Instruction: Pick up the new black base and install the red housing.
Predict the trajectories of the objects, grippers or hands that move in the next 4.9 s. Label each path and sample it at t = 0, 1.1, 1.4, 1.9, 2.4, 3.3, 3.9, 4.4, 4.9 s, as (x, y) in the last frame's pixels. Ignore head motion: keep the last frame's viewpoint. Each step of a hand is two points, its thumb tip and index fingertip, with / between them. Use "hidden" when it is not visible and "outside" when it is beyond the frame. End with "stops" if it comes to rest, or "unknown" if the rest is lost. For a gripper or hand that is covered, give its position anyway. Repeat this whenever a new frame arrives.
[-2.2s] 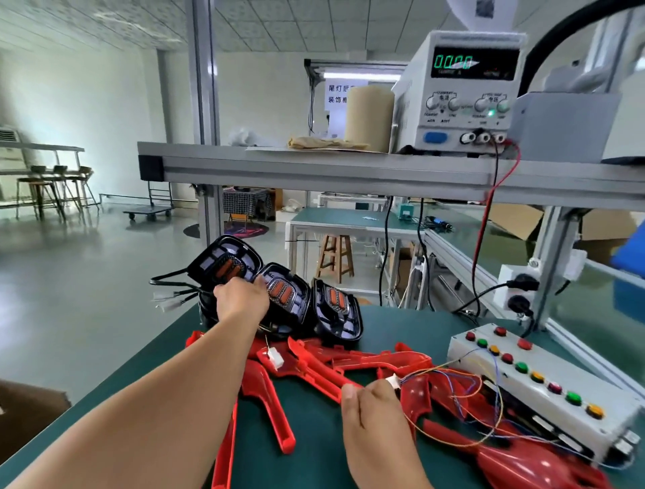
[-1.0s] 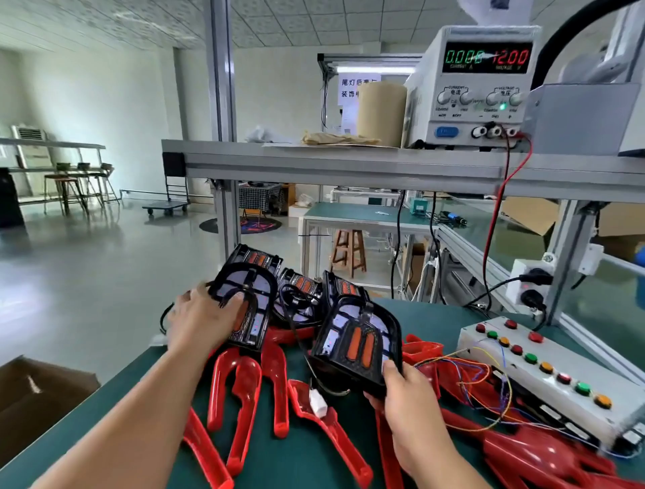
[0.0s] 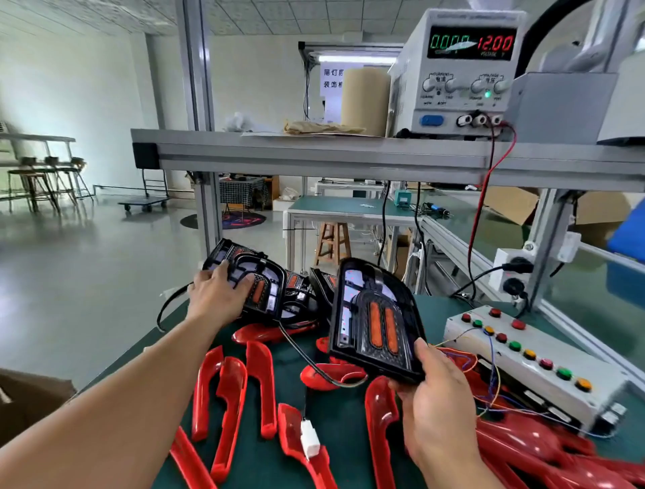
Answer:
black taillight base with cable: (377, 321) (414, 310) (405, 311) (397, 311) (395, 315) (384, 317) (379, 326) (350, 336) (311, 327)
black taillight base with cable: (254, 284) (258, 289) (268, 291) (264, 331) stops
left hand: (250, 275)/(222, 261) (235, 322)/(244, 287) (258, 294)/(257, 273) (294, 246)/(307, 251) (297, 214)/(310, 194) (266, 196)/(289, 223) (236, 235)/(260, 229) (247, 292)/(280, 266) (306, 331)/(312, 320)
right hand: (412, 343)/(395, 333) (423, 339)/(398, 324) (415, 346)/(384, 328) (412, 359)/(401, 350) (413, 362)/(392, 349) (410, 362)/(390, 347) (410, 352)/(397, 347) (393, 348)/(373, 341) (394, 332)/(355, 341)

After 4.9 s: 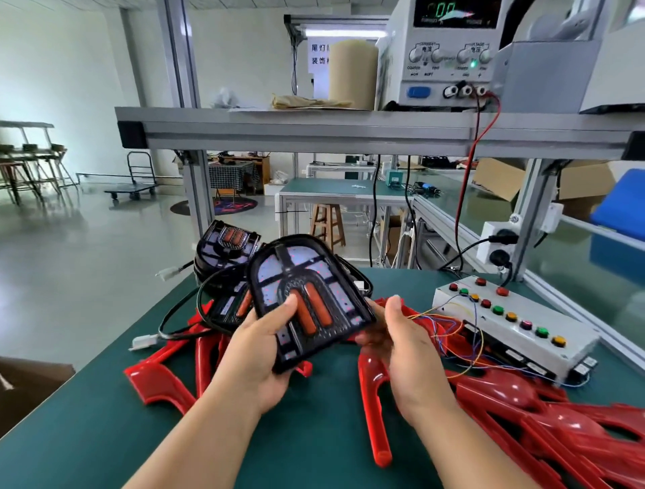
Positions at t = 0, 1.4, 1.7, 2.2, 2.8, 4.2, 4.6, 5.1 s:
black taillight base with cable: (305, 300) (300, 278) (342, 276) (330, 340) (294, 313) (312, 312) stops
red plastic housing piece: (373, 401) (373, 401) (373, 401) (373, 401) (374, 397) (350, 327) stops
left hand: (301, 300)/(306, 291) (273, 285)/(285, 277) (328, 327)/(334, 300) (278, 282)/(312, 309) (238, 279)/(282, 293) (262, 286)/(305, 285) (259, 284)/(298, 282) (253, 282)/(308, 292)
right hand: (384, 298)/(348, 309) (355, 306)/(332, 323) (394, 294)/(361, 293) (396, 291)/(364, 306) (338, 369)/(382, 378) (358, 313)/(349, 309) (350, 317)/(353, 315) (355, 314)/(373, 332)

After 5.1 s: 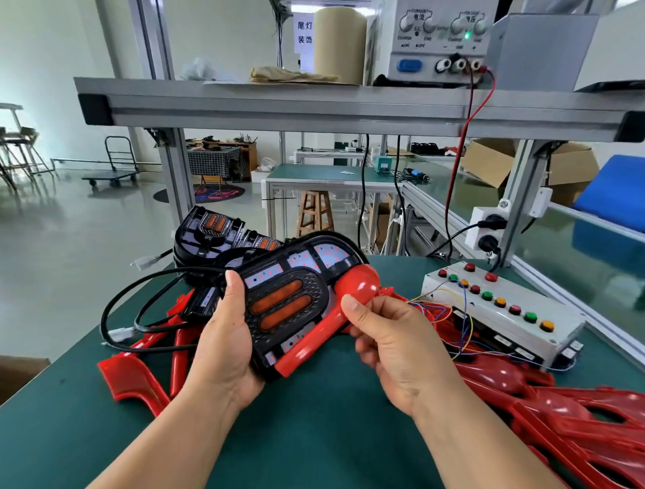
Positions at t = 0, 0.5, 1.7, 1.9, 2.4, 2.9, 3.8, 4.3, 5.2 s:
black taillight base with cable: (294, 302) (300, 311) (321, 291) (322, 293) (325, 288) (324, 286) (332, 283) (333, 282) (333, 298)
red plastic housing piece: (333, 319) (322, 329) (330, 319) (332, 319) (333, 317) (328, 318) (333, 318) (333, 317) (334, 322)
red plastic housing piece: (181, 358) hidden hidden hidden hidden hidden hidden hidden (181, 373)
left hand: (233, 270)/(292, 280) (257, 267)/(300, 293) (293, 324)/(300, 312) (298, 329)/(305, 319) (280, 303)/(274, 273) (276, 309)/(290, 287) (286, 312)/(293, 281) (281, 306)/(293, 284) (206, 355)/(178, 325)
right hand: (342, 302)/(360, 320) (337, 318)/(337, 311) (386, 283)/(341, 308) (382, 286)/(337, 311) (365, 296)/(337, 302) (363, 305)/(337, 305) (367, 306)/(344, 308) (368, 303)/(348, 295) (386, 287)/(361, 306)

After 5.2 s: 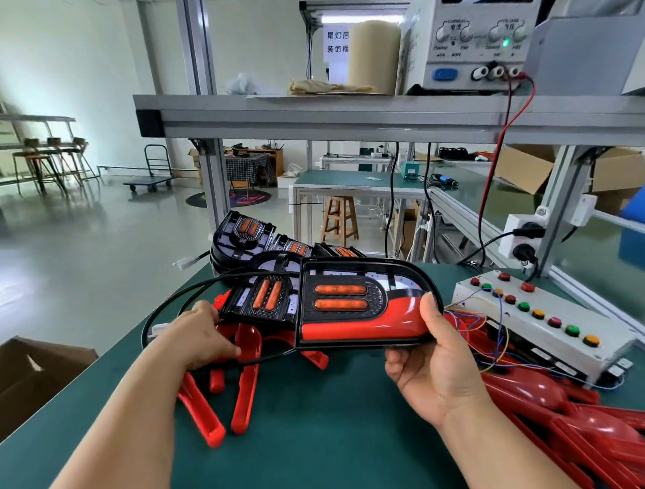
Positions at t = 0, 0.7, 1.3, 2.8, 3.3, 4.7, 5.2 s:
black taillight base with cable: (365, 302) (361, 310) (358, 307) (340, 324) (341, 326) (342, 346) (353, 333)
red plastic housing piece: (371, 325) (367, 332) (361, 329) (344, 356) (342, 356) (348, 380) (358, 367)
red plastic housing piece: (217, 368) (206, 326) (185, 309) (360, 290) (364, 287) (360, 317) (361, 300)
left hand: (240, 352)/(215, 322) (207, 347)/(197, 309) (188, 308)/(169, 285) (332, 289)/(357, 262) (344, 285)/(361, 254) (352, 318)/(377, 287) (320, 274)/(329, 271)
right hand: (419, 293)/(393, 311) (411, 295)/(392, 316) (402, 300)/(378, 312) (379, 318)/(365, 321) (378, 318)/(364, 323) (381, 309)/(368, 306) (405, 302)/(388, 297)

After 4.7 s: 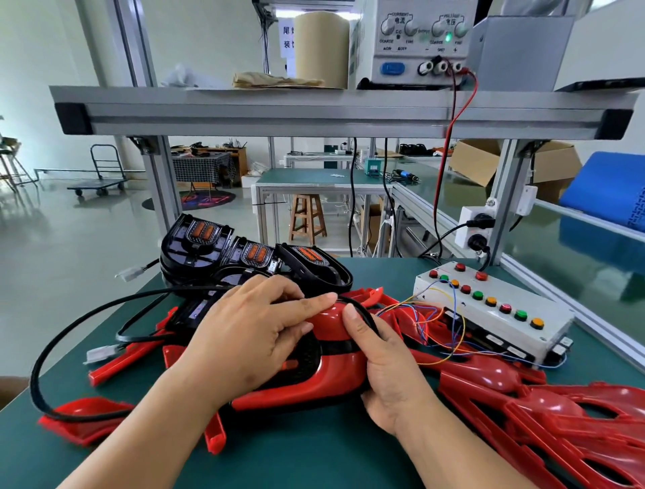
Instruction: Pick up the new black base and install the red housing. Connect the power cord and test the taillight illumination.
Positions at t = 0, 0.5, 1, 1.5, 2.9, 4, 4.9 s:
black taillight base with cable: (300, 353) (312, 338) (313, 338) (316, 339) (316, 306) (324, 342) (324, 368)
red plastic housing piece: (307, 388) (319, 373) (319, 373) (324, 373) (319, 337) (331, 371) (327, 391)
red plastic housing piece: (317, 321) (319, 303) (320, 303) (324, 304) (324, 277) (329, 306) (326, 339)
left hand: (310, 323)/(333, 288) (273, 279)/(283, 274) (285, 288)/(279, 280) (284, 293)/(286, 282) (286, 294)/(275, 288) (264, 273)/(270, 325) (291, 302)/(283, 305)
right hand: (338, 311)/(327, 308) (362, 302)/(348, 297) (367, 299)/(349, 299) (367, 298)/(351, 295) (346, 316)/(345, 292) (363, 295)/(348, 314) (364, 323)/(389, 358)

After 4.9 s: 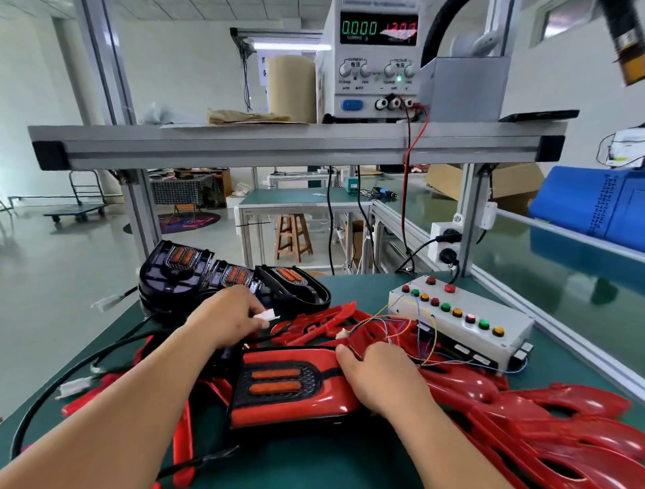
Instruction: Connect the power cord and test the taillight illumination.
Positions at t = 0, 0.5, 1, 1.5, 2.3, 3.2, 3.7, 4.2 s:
white test connector with colored wires: (343, 334) (341, 333) (335, 309) (324, 305) (325, 298) (320, 298) (317, 304) (314, 304)
left hand: (269, 323)/(261, 327) (275, 278)/(277, 267) (294, 296)/(296, 292) (302, 309)/(307, 298) (305, 309)/(315, 293) (297, 287)/(299, 317) (301, 291)/(296, 322) (304, 310)/(306, 302)
right hand: (337, 340)/(362, 373) (359, 324)/(350, 319) (351, 305)/(346, 312) (335, 300)/(335, 305) (336, 295)/(333, 304) (333, 294)/(330, 302) (328, 298)/(326, 305) (330, 305)/(327, 304)

